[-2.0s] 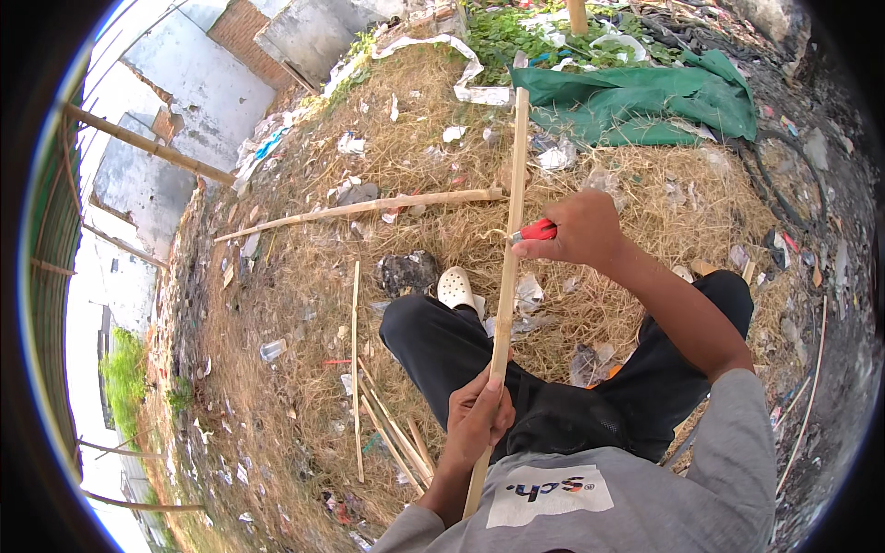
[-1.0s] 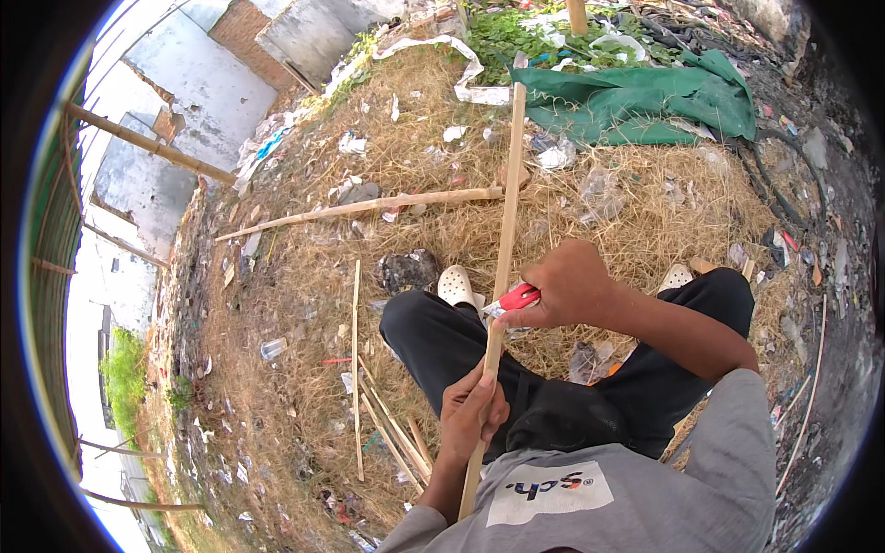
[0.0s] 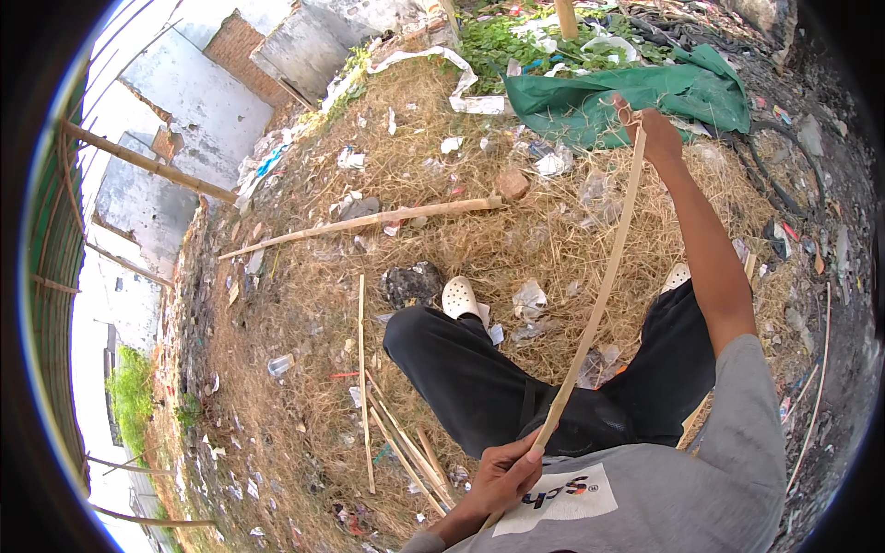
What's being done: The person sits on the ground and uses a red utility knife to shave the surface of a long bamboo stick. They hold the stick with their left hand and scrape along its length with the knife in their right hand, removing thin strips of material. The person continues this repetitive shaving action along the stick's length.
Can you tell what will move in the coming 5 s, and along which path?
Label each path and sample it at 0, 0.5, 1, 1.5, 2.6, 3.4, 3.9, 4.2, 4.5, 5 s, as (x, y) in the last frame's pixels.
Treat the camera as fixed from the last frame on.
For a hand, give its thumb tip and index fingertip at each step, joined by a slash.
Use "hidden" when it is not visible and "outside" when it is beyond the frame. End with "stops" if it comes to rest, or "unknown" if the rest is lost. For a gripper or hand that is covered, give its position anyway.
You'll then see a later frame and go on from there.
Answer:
long split bamboo stick: (590, 332) (491, 316) (505, 312) (506, 310) (504, 310) (506, 321) (505, 309) (509, 305) (514, 313) (521, 314)
red utility knife: (629, 113) (522, 312) (534, 268) (537, 239) (534, 262) (582, 185) (534, 299) (542, 245) (546, 266) (556, 206)
left hand: (528, 438)/(545, 415) (482, 373)/(503, 360) (496, 378)/(516, 370) (501, 384)/(519, 376) (487, 362)/(514, 361) (488, 382)/(515, 384) (489, 365)/(516, 366) (493, 362)/(521, 367) (496, 376)/(524, 380) (501, 376)/(525, 379)
right hand: (608, 106)/(636, 137) (509, 336)/(556, 303) (515, 298)/(565, 264) (520, 246)/(568, 223) (517, 295)/(559, 260) (549, 185)/(591, 204) (517, 329)/(564, 295) (523, 263)/(572, 238) (524, 293)/(572, 264) (533, 228)/(581, 211)

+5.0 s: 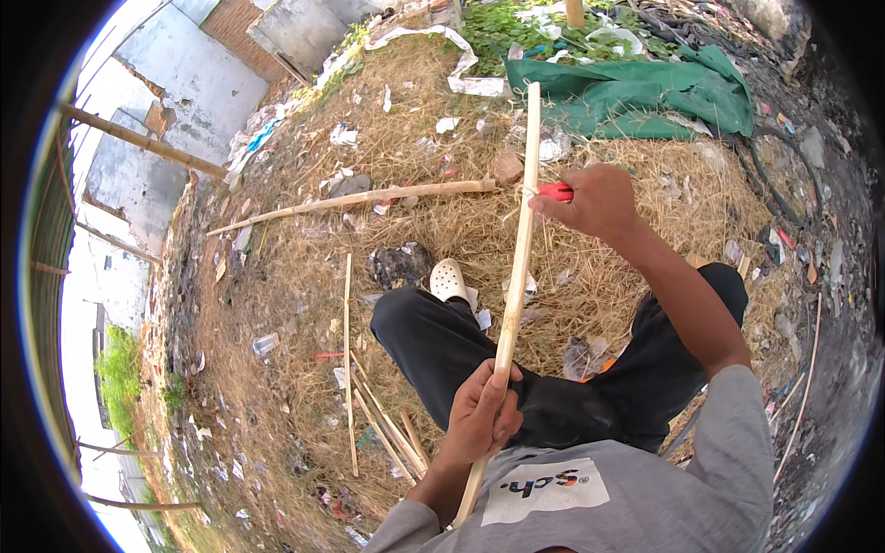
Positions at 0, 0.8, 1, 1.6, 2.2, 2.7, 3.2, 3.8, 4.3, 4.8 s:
long split bamboo stick: (514, 304) (510, 319) (492, 303) (503, 298) (509, 303) (553, 330) (495, 299) (509, 304) (519, 307) (535, 305)
red utility knife: (556, 192) (558, 227) (558, 236) (548, 229) (560, 186) (548, 217) (534, 253) (550, 219) (571, 162) (598, 103)
left hand: (491, 368)/(516, 372) (489, 413)/(507, 412) (479, 375)/(498, 377) (488, 379)/(510, 381) (493, 387)/(511, 391) (520, 429)/(533, 430) (487, 373)/(502, 371) (503, 381)/(515, 379) (508, 386)/(517, 386) (518, 391)/(530, 390)
right hand: (531, 214)/(581, 200) (623, 89)/(653, 132) (532, 257)/(574, 244) (523, 261)/(572, 227) (536, 204)/(580, 187) (629, 90)/(650, 133) (513, 283)/(560, 252) (527, 247)/(572, 215) (547, 186)/(589, 169) (574, 114)/(612, 117)

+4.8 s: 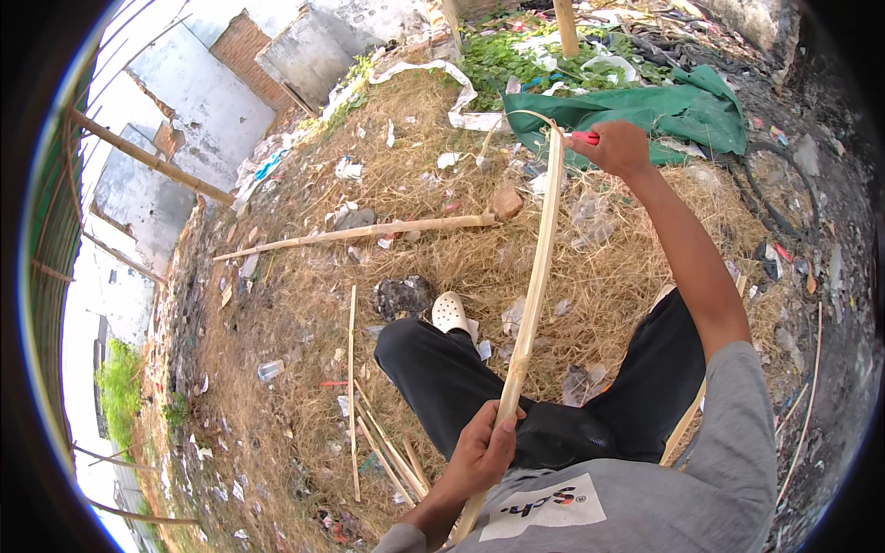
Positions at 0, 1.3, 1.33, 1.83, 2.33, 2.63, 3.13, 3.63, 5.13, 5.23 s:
long split bamboo stick: (526, 336) (499, 329) (499, 328) (506, 330) (520, 337) (526, 356) (494, 320) (492, 324) (495, 341) (494, 333)
red utility knife: (586, 138) (530, 299) (531, 292) (544, 242) (574, 164) (560, 204) (523, 294) (518, 301) (541, 276) (521, 320)
left hand: (511, 416)/(523, 415) (494, 397)/(506, 401) (495, 397)/(506, 401) (500, 406)/(511, 411) (507, 423)/(517, 425) (508, 440)/(520, 443) (494, 390)/(494, 365) (493, 395)/(481, 364) (492, 401)/(486, 373) (489, 391)/(485, 364)
right hand: (563, 151)/(600, 151) (511, 326)/(557, 296) (513, 322)/(558, 290) (524, 269)/(564, 238) (556, 171)/(590, 168) (612, 131)/(641, 166) (504, 318)/(550, 289) (501, 326)/(550, 297) (522, 292)/(566, 278) (505, 339)/(549, 311)

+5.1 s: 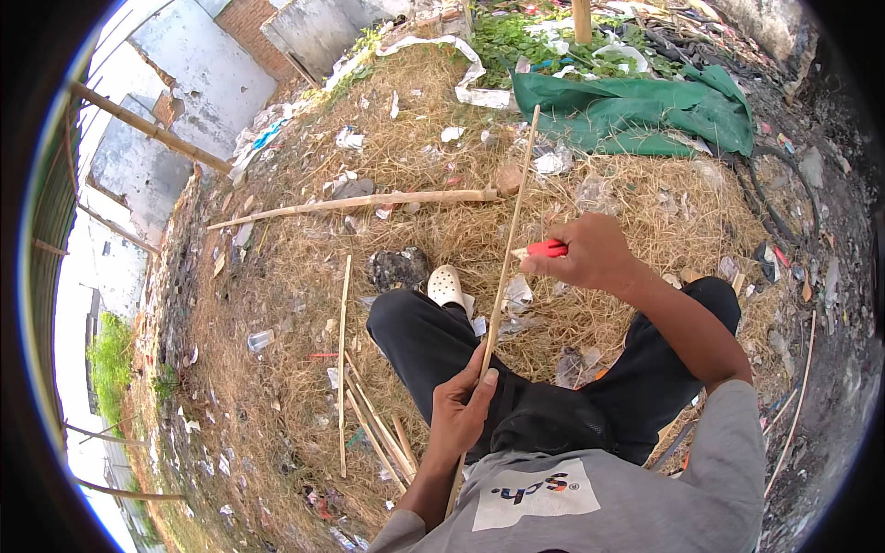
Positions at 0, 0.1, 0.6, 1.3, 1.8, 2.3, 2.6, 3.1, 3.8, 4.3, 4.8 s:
long split bamboo stick: (496, 312) (497, 304) (503, 301) (545, 330) (522, 311) (521, 322) (498, 315) (498, 307) (503, 304) (516, 317) (495, 301)
red utility knife: (548, 249) (524, 292) (529, 286) (629, 133) (598, 155) (652, 134) (623, 173) (531, 259) (534, 254) (572, 165) (559, 228)
left hand: (491, 374)/(485, 346) (489, 364)/(485, 336) (499, 364)/(490, 334) (504, 431)/(504, 401) (491, 396)/(509, 370) (487, 395)/(512, 376) (476, 381)/(498, 357) (488, 370)/(484, 344) (493, 374)/(487, 342) (501, 400)/(498, 370) (477, 368)/(491, 343)
right hand: (528, 262)/(572, 253) (508, 310)/(553, 285) (514, 307)/(562, 272) (608, 125)/(637, 160) (574, 147)/(590, 142) (643, 103)/(647, 124) (607, 177)/(630, 159) (506, 287)/(555, 268) (516, 282)/(564, 252) (556, 174)/(599, 166) (538, 243)/(583, 238)

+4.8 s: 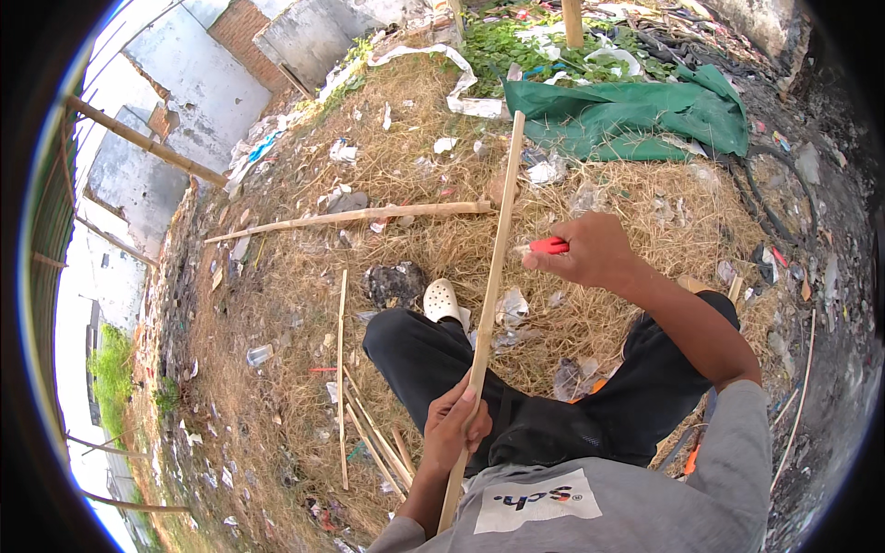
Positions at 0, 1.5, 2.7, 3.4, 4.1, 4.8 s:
long split bamboo stick: (485, 322) (524, 340) (503, 327) (479, 337) (492, 325) (508, 330)
red utility knife: (549, 246) (594, 138) (544, 210) (544, 235) (522, 277) (555, 213)
left hand: (469, 390)/(483, 363) (493, 438)/(503, 408) (485, 409)/(489, 378) (462, 406)/(480, 384) (478, 398)/(486, 372) (490, 374)/(510, 356)
right hand: (527, 263)/(574, 255) (576, 137)/(613, 150) (525, 222)/(573, 218) (520, 247)/(568, 248) (502, 308)/(551, 272) (535, 197)/(551, 228)

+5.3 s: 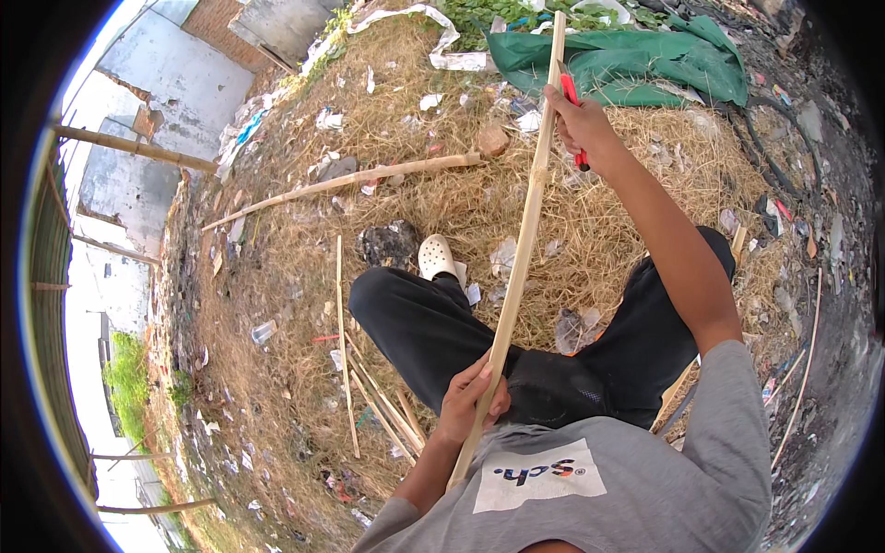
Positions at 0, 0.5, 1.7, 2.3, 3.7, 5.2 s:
long split bamboo stick: (524, 252) (471, 248) (496, 267) (514, 253) (501, 253) (505, 261)
red utility knife: (573, 108) (496, 270) (615, 130) (555, 147) (540, 165) (597, 66)
left hand: (484, 364)/(506, 340) (465, 338)/(462, 308) (486, 358)/(484, 328) (504, 364)/(499, 334) (484, 339)/(489, 315) (476, 372)/(490, 352)
right hand: (542, 91)/(558, 122) (477, 291)/(529, 258) (587, 119)/(625, 142) (548, 129)/(589, 131) (512, 196)/(566, 189) (577, 68)/(612, 95)

